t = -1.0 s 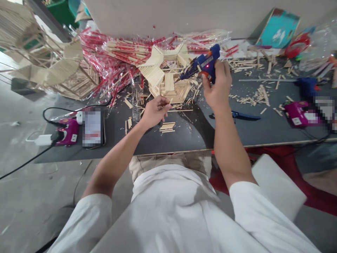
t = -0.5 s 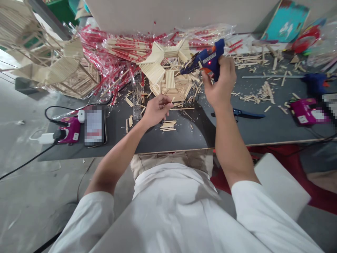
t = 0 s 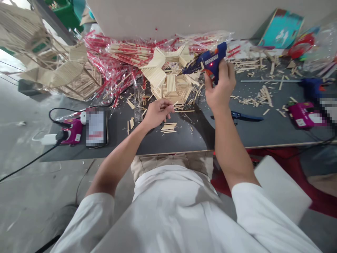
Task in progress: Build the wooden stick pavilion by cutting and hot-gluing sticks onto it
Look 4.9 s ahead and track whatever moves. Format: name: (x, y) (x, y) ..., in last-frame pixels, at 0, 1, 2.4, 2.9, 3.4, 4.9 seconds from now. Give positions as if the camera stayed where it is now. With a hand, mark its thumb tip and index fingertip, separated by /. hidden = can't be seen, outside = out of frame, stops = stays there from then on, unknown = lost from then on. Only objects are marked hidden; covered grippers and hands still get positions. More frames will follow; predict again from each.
blue hot glue gun: (209, 60) (208, 60) (218, 56) (233, 74) (224, 86) (224, 86)
short wooden stick: (173, 105) (172, 104) (172, 105) (177, 108) (178, 107) (178, 109)
left hand: (173, 107)/(172, 107) (173, 105)/(172, 104) (171, 104)/(172, 104) (178, 113)/(178, 112) (182, 112)/(178, 114) (181, 110)/(177, 112)
right hand: (205, 75)/(212, 57) (207, 73)/(213, 52) (208, 72)/(219, 53) (226, 77)/(247, 73) (223, 73)/(221, 69) (173, 94)/(173, 71)

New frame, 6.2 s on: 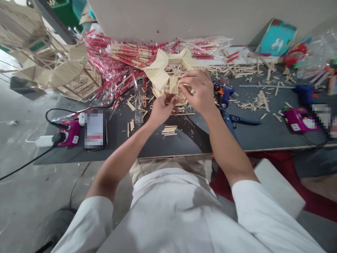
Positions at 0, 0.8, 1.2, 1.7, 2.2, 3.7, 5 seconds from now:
left hand: (178, 96)/(176, 97) (184, 90)/(181, 101) (183, 91)/(179, 101) (183, 90)/(179, 102) (182, 91)/(178, 101) (177, 95)/(170, 91) (176, 95)/(170, 94)
right hand: (177, 89)/(174, 79) (180, 85)/(178, 78) (179, 85)/(179, 78) (180, 84)/(178, 83) (180, 85)/(178, 85) (178, 84)/(177, 82) (172, 76)/(181, 73)

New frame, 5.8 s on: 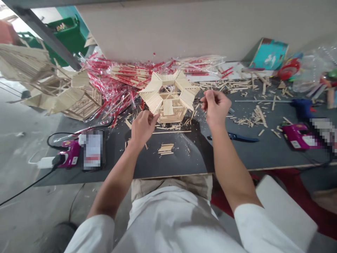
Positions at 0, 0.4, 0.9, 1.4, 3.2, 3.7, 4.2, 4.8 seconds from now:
blue hot glue gun: (221, 107) (221, 107) (221, 107) (221, 107) hidden hidden (214, 57) (205, 63)
left hand: (158, 115)/(152, 119) (160, 118)/(156, 120) (159, 117)/(155, 120) (158, 118)/(158, 118) (160, 81)/(157, 76) (175, 110)/(172, 94) (175, 107)/(173, 94) (175, 107)/(175, 93)
right hand: (210, 88)/(205, 95) (205, 90)/(202, 96) (214, 88)/(214, 89) (188, 108)/(194, 94) unknown

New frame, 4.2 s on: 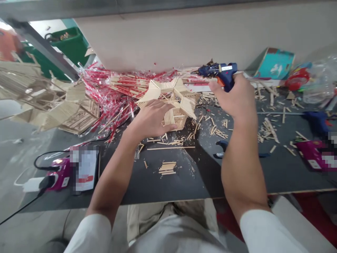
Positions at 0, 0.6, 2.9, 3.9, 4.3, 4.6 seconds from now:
blue hot glue gun: (220, 72) (211, 78) (199, 89) (191, 91) (194, 88) (191, 89)
left hand: (177, 125)/(175, 109) (178, 125)/(178, 108) (168, 105)/(164, 113) (170, 106)/(168, 110) (169, 106)/(166, 112) (170, 106)/(167, 112)
right hand: (211, 84)/(221, 85) (209, 94)/(216, 88) (204, 101)/(205, 86) (196, 100)/(194, 90) (194, 98)/(196, 85) (194, 99)/(195, 85)

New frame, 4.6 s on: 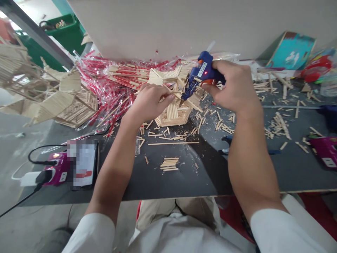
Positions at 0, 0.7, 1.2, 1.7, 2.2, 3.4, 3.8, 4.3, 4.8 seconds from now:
blue hot glue gun: (200, 74) (197, 76) (197, 76) (196, 77) (196, 75) (201, 67) stops
left hand: (174, 97)/(169, 104) (173, 96)/(170, 103) (173, 97)/(171, 101) (173, 97)/(170, 102) (173, 97)/(170, 101) (172, 96)/(164, 107) stops
right hand: (201, 88)/(202, 72) (200, 88)/(198, 75) (201, 89)/(199, 75) (202, 90)/(200, 76) (200, 89)/(198, 75) (203, 79)/(203, 62) (203, 78)/(203, 63) (201, 79)/(201, 63) (203, 78)/(201, 59)

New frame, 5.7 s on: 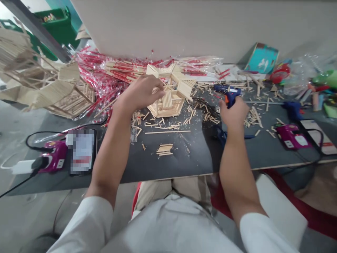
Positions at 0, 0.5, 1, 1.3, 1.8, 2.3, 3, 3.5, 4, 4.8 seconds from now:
blue hot glue gun: (229, 93) (216, 104) stops
short wooden stick: hidden hidden (165, 146) (165, 147) (182, 107) (176, 104) (173, 99) stops
left hand: (163, 94)/(163, 94) (164, 111)/(167, 89) (168, 104)/(168, 91) (170, 108)/(169, 93) (169, 105)/(170, 93) (169, 105)/(170, 93) (170, 105)/(170, 93) (170, 105)/(170, 93) (169, 105)/(171, 93) (174, 105)/(174, 95)
right hand: (220, 103)/(226, 103) (215, 102)/(217, 104) (167, 148)/(170, 147) (168, 148)/(171, 147) (181, 116)/(182, 119) (175, 108)/(176, 111) (175, 99)/(176, 112) (172, 99)/(174, 110) (170, 99)/(174, 107) (171, 99)/(177, 108)

